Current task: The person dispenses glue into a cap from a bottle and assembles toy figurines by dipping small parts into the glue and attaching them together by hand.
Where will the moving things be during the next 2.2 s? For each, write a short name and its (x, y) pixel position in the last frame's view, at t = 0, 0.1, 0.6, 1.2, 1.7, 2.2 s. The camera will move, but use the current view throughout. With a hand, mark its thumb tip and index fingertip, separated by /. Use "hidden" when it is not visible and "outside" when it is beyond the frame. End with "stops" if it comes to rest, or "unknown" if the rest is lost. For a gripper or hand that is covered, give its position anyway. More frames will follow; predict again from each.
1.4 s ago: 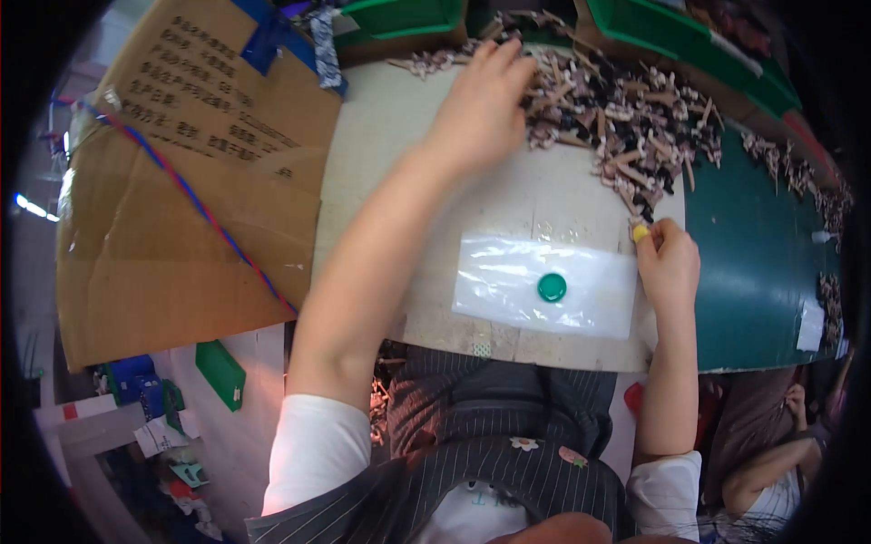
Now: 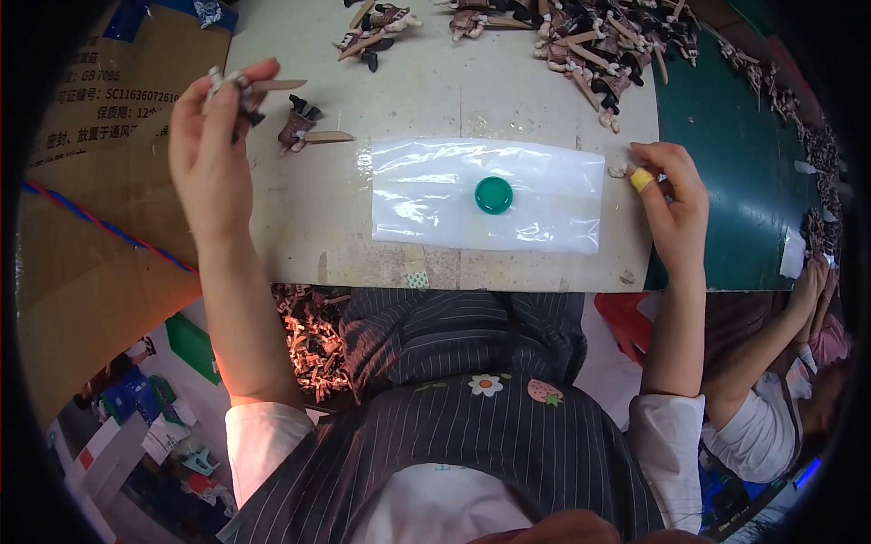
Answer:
brown toy figurine with sword: (240, 101) (221, 147) (303, 295) (417, 256) (435, 255) (470, 282)
small figurine arm part: (618, 171) (612, 174) (605, 187) (515, 196) (518, 199) (490, 271)
left hand: (222, 86)/(232, 74) (192, 142)/(214, 99) (278, 302)/(294, 225) (411, 269)/(413, 229) (428, 266)/(427, 231) (457, 290)/(468, 251)
right hand: (641, 176)/(637, 156) (632, 182)/(625, 162) (631, 201)/(619, 184) (542, 208)/(529, 196) (539, 213)/(529, 204) (508, 285)/(499, 270)

